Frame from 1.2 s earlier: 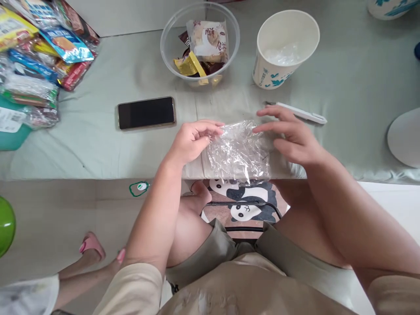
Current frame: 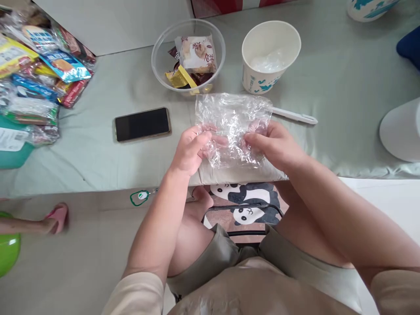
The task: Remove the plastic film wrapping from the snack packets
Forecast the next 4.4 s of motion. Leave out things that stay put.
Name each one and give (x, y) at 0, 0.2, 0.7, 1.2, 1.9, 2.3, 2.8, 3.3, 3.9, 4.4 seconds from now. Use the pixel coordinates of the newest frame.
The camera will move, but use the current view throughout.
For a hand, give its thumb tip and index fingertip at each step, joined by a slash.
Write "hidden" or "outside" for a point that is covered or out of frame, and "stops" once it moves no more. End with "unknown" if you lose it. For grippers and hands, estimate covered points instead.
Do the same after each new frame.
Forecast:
clear plastic film, smaller sheet: (232, 129) (233, 130) (231, 145) (235, 142) (243, 126) (262, 61) hidden hidden hidden hidden
left hand: (217, 136)/(215, 132) (218, 139)/(216, 134) (217, 147)/(215, 131) (234, 147)/(232, 132) (228, 138)/(227, 132) (218, 129)/(219, 128) (119, 125)/(127, 126) (118, 130)/(118, 132) (105, 135)/(111, 136) (113, 129)/(114, 131)
right hand: (239, 137)/(250, 140) (246, 132)/(250, 127) (254, 135)/(254, 132) (236, 153)/(240, 160) (257, 115)/(265, 118) (263, 62)/(265, 57) (89, 78)/(73, 55) outside (34, 87)/(11, 56) (10, 57)/(14, 48)

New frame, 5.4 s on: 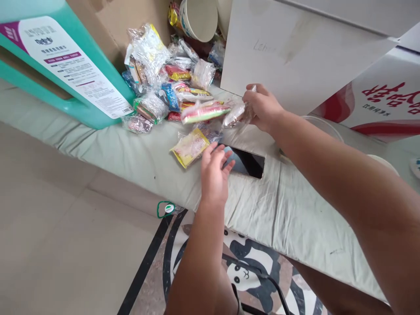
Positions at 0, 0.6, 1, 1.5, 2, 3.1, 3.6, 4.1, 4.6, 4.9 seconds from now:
bundle of small biscuit packets: (236, 114) (327, 200) (347, 206) (331, 195) (334, 200) (347, 225) (358, 235) (350, 219) (360, 230) (348, 222)
clear plastic film, long sheet: (236, 114) (329, 198) (347, 206) (331, 195) (334, 200) (347, 225) (360, 237) (340, 236) (357, 256) (354, 242)
white utility knife: (374, 223) (374, 223) (357, 209) (379, 221) (366, 231) (376, 217) stops
wrapped yellow, red and green snack pack: (205, 111) (209, 120) stops
left hand: (222, 150)/(218, 143) (338, 209)/(317, 184) (362, 211)/(340, 183) (340, 192)/(328, 175) (342, 197)/(336, 183) (373, 238)/(360, 217) (386, 241)/(362, 213) (355, 212)/(348, 208) (366, 240)/(349, 221) (357, 234)/(353, 209)
right hand: (240, 99)/(240, 91) (345, 219)/(339, 193) (367, 220)/(363, 212) (380, 233)/(368, 236) (377, 236)/(347, 235) (354, 231)/(353, 221) (375, 240)/(372, 223) outside (371, 249)/(369, 254) (364, 251)/(356, 249)

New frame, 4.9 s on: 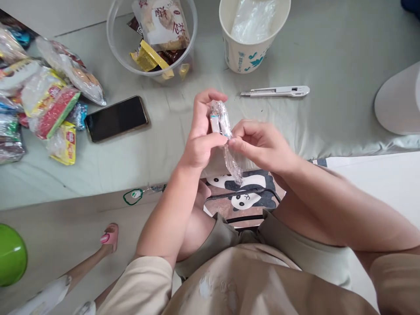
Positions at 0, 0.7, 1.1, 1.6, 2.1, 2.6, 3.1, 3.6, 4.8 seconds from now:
bundle of small biscuit packets: (220, 123) (223, 130) (215, 131) (209, 116) (209, 123) (222, 126) (212, 134) (214, 135) (226, 124)
clear plastic film, long sheet: (227, 142) (236, 144) (233, 138) (229, 125) (236, 143) (237, 145) (215, 157) (216, 159) (229, 103)
left hand: (231, 131)/(221, 104) (240, 146)/(228, 101) (228, 142)/(221, 106) (232, 120)/(208, 103) (222, 117)/(207, 107) (236, 117)/(221, 113) (225, 131)/(215, 117) (222, 119)/(216, 116) (244, 127)/(225, 100)
right hand: (221, 148)/(237, 146) (228, 140)/(238, 142) (240, 130)/(247, 134) (241, 130)/(249, 144) (257, 113)/(251, 116) (237, 136)/(234, 137) (235, 137)/(234, 137) (231, 149)/(231, 140) (232, 130)/(240, 125)

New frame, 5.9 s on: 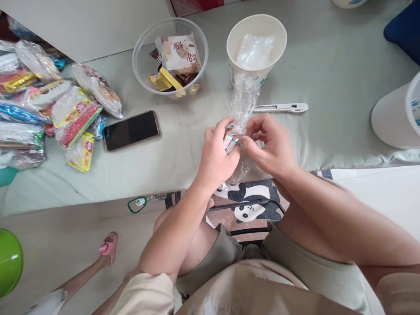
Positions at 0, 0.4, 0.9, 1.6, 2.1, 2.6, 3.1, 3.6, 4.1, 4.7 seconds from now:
bundle of small biscuit packets: (231, 140) (233, 140) (220, 136) (236, 135) (251, 142) (246, 144) (233, 141) (225, 164) (140, 60) (178, 59)
clear plastic film, long sheet: (241, 123) (243, 116) (246, 135) (271, 123) (290, 130) (294, 136) (304, 129) (313, 131) (290, 130) (276, 140)
left hand: (239, 146)/(235, 121) (240, 145)/(231, 116) (219, 131)/(221, 127) (227, 129)/(225, 116) (245, 135)/(254, 135) (250, 138)/(241, 118) (247, 144)/(242, 124) (225, 181)/(245, 155) (173, 86)/(146, 33) (149, 34)/(137, 23)
right hand: (241, 139)/(246, 137) (245, 134)/(238, 130) (271, 104)/(273, 110) (271, 124)/(275, 109) (314, 114)/(326, 83) (315, 118)/(327, 109) (326, 108)/(355, 124) (341, 97)/(358, 100) (323, 96)/(336, 99) (306, 100)/(316, 101)

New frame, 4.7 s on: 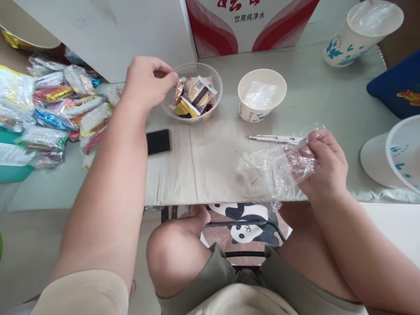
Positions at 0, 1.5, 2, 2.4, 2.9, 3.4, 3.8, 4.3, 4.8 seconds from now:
clear plastic film, long sheet: (277, 168) (248, 177) (247, 160) (233, 162) (239, 158) (237, 162) (238, 162) (232, 161) (223, 154)
left hand: (180, 75)/(171, 66) (213, 164)/(206, 146) (202, 136)/(200, 144) (185, 134)/(184, 139) (193, 132)/(188, 138) (195, 135)/(191, 141) (194, 132)/(190, 140) (185, 135)/(183, 139) (164, 139)/(165, 139)
right hand: (303, 139)/(312, 141) (275, 165)/(266, 160) (279, 179)/(277, 160) (235, 203)/(217, 192) (246, 197)/(229, 185) (214, 207)/(207, 199) (209, 222)/(199, 216) (254, 198)/(259, 185) (282, 172)/(284, 157)

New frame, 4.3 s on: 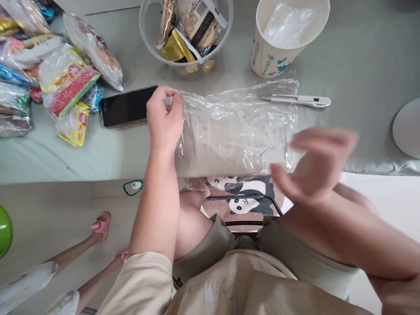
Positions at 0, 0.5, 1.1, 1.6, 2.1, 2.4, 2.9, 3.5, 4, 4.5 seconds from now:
clear plastic film, long sheet: (236, 131) (226, 123) (231, 143) (247, 134) (259, 155) (259, 158) (268, 154) (278, 144) (268, 144) (258, 140)
left hand: (179, 95)/(177, 100) (152, 100)/(152, 99) (179, 92)/(179, 99) (192, 98)/(182, 97) (196, 154)/(192, 152) (200, 167)/(200, 168) (201, 157)/(200, 158) (218, 136)/(215, 133) (216, 126)/(205, 121) (209, 111)/(204, 123)
right hand: (265, 169)/(274, 152) (297, 140)/(302, 122) (272, 138)/(282, 104) (305, 110)/(304, 108) (304, 158)/(308, 159) (303, 163)/(303, 166) (319, 134)/(333, 117) (316, 126)/(339, 107) (318, 120)/(329, 111) (308, 132)/(316, 130)

